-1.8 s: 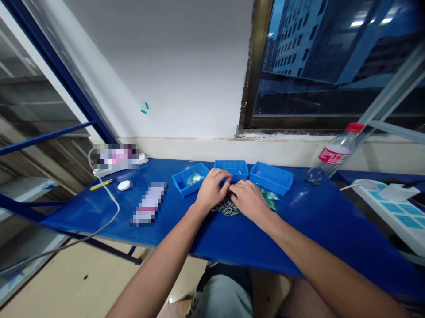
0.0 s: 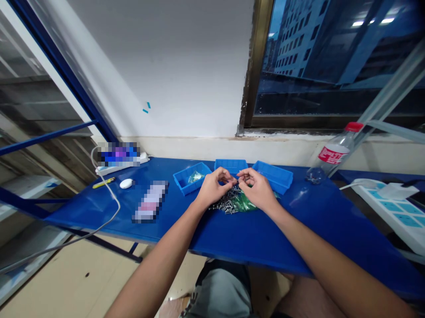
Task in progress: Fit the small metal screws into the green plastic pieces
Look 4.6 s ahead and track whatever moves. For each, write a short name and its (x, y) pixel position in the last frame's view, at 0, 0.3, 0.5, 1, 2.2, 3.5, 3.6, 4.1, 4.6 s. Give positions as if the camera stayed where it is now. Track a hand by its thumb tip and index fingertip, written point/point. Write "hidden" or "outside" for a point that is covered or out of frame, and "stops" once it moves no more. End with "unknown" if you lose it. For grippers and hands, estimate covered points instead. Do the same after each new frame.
left hand: (235, 184)/(231, 180) (234, 179)/(227, 168) (231, 175)/(225, 162) (221, 167)/(221, 164) (230, 176)/(232, 174) (235, 179)/(231, 171) (235, 179)/(231, 173) (238, 184)/(238, 173) (236, 183)/(231, 162)
right hand: (240, 182)/(238, 176) (237, 183)/(236, 173) (240, 179)/(240, 176) (247, 173)/(240, 172) (240, 190)/(243, 189) (237, 181)/(239, 171) (236, 182)/(237, 175) (239, 184)/(236, 180) (237, 181)/(235, 178)

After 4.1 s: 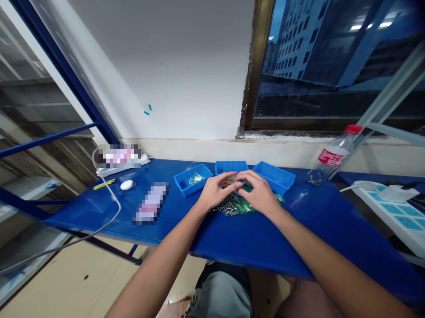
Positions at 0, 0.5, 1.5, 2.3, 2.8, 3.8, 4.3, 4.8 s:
translucent green plastic piece: (238, 181) (238, 180) (234, 179) (208, 165) (205, 169) (198, 177) stops
left hand: (239, 186)/(238, 175) (237, 184)/(231, 164) (233, 181)/(235, 178) (206, 169)/(208, 162) (215, 173)/(208, 173) (234, 180)/(236, 182) (233, 179)/(235, 181) (230, 176)/(232, 172)
right hand: (239, 186)/(237, 182) (237, 182)/(235, 180) (239, 181)/(237, 179) (244, 182)/(233, 183) (229, 201)/(227, 198) (236, 194)/(232, 197) (235, 188)/(231, 190) (239, 183)/(234, 177)

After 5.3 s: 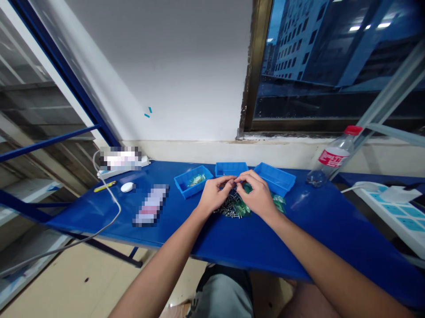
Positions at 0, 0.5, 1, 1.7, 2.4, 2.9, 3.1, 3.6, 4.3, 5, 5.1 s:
small metal screw: (234, 181) (234, 181) (235, 180) (236, 180) (237, 181) (234, 181) (234, 181) (235, 183) (239, 169) hidden hidden
left hand: (234, 183)/(239, 179) (233, 184)/(230, 182) (235, 181)/(237, 178) (235, 185)/(227, 174) (236, 185)/(236, 180) (232, 184)/(231, 170) (233, 186)/(231, 168) (234, 188)/(234, 170) (233, 188)/(235, 185) (229, 192)/(235, 187) (229, 190)/(234, 185)

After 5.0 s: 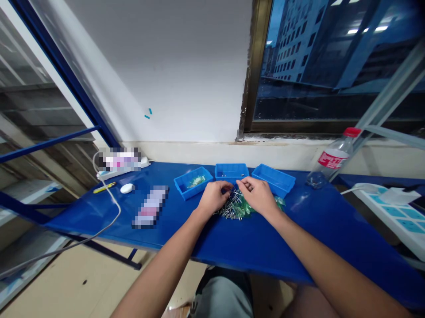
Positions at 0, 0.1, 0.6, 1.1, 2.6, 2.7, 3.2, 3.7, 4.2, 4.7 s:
small metal screw: hidden hidden (232, 184) (235, 181) (232, 183) (233, 185) (235, 183) (244, 168) hidden hidden
left hand: (229, 193)/(234, 188) (228, 191)/(234, 186) (231, 183)/(230, 177) (233, 183)/(230, 177) (232, 186)/(224, 179) (233, 188)/(225, 181) (233, 184)/(226, 175) (233, 190)/(235, 188) (228, 196)/(234, 195) (229, 194)/(233, 191)
right hand: (238, 182)/(241, 190) (238, 183)/(240, 190) (235, 188)/(234, 185) (238, 192)/(236, 184) (236, 185)/(234, 186) (237, 185)/(235, 187) (238, 184)/(237, 187) (243, 177)/(239, 179) (239, 177)/(239, 187) (239, 181)/(239, 190)

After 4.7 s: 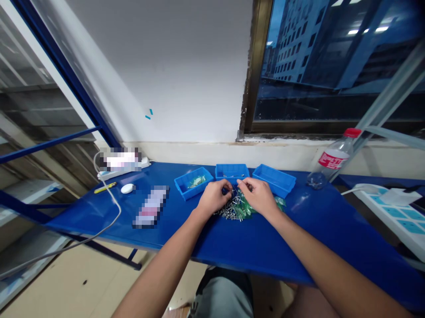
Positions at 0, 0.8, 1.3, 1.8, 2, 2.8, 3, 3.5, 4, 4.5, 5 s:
small metal screw: (231, 189) (234, 183) (234, 183) (235, 180) (237, 183) (237, 187) (235, 184) (239, 172) hidden hidden hidden
left hand: (229, 194)/(233, 191) (232, 187)/(236, 184) (234, 184)/(232, 182) (235, 183)/(236, 179) (238, 188)/(239, 184) (235, 191)/(234, 178) (232, 183)/(226, 172) (234, 190)/(235, 187) (233, 199)/(238, 196) (233, 187)/(232, 183) (235, 185)/(233, 178)
right hand: (239, 182)/(240, 191) (237, 186)/(234, 186) (238, 187)/(236, 186) (239, 188)/(236, 181) (239, 189)/(235, 188) (240, 188)/(241, 189) (238, 187)/(237, 190) (238, 180)/(237, 183) (238, 182)/(242, 192) (239, 184)/(236, 183) (240, 189)/(236, 181)

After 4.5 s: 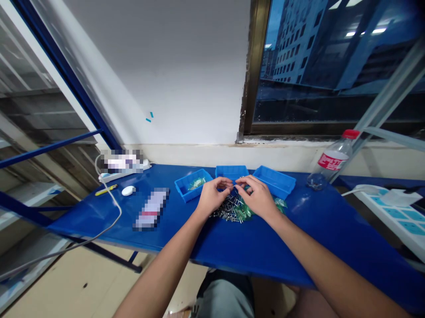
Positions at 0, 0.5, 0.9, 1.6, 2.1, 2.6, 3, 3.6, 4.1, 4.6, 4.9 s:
small metal screw: (234, 185) (237, 183) (234, 186) (237, 187) (236, 173) hidden hidden hidden hidden hidden hidden
left hand: (233, 188)/(232, 184) (235, 186)/(233, 180) (236, 189)/(235, 180) (235, 190)/(234, 175) (232, 183)/(227, 173) (224, 177)/(224, 173) (225, 177)/(225, 174) (239, 191)/(235, 176) (235, 186)/(232, 182) (233, 182)/(232, 174) (234, 184)/(233, 182)
right hand: (239, 186)/(236, 185) (240, 191)/(236, 182) (236, 192)/(233, 190) (240, 189)/(239, 190) (240, 181)/(238, 183) (239, 193)/(241, 192) (247, 191)/(245, 189) (247, 182)/(240, 179) (236, 186)/(236, 178) (238, 186)/(238, 183) (241, 186)/(235, 185)

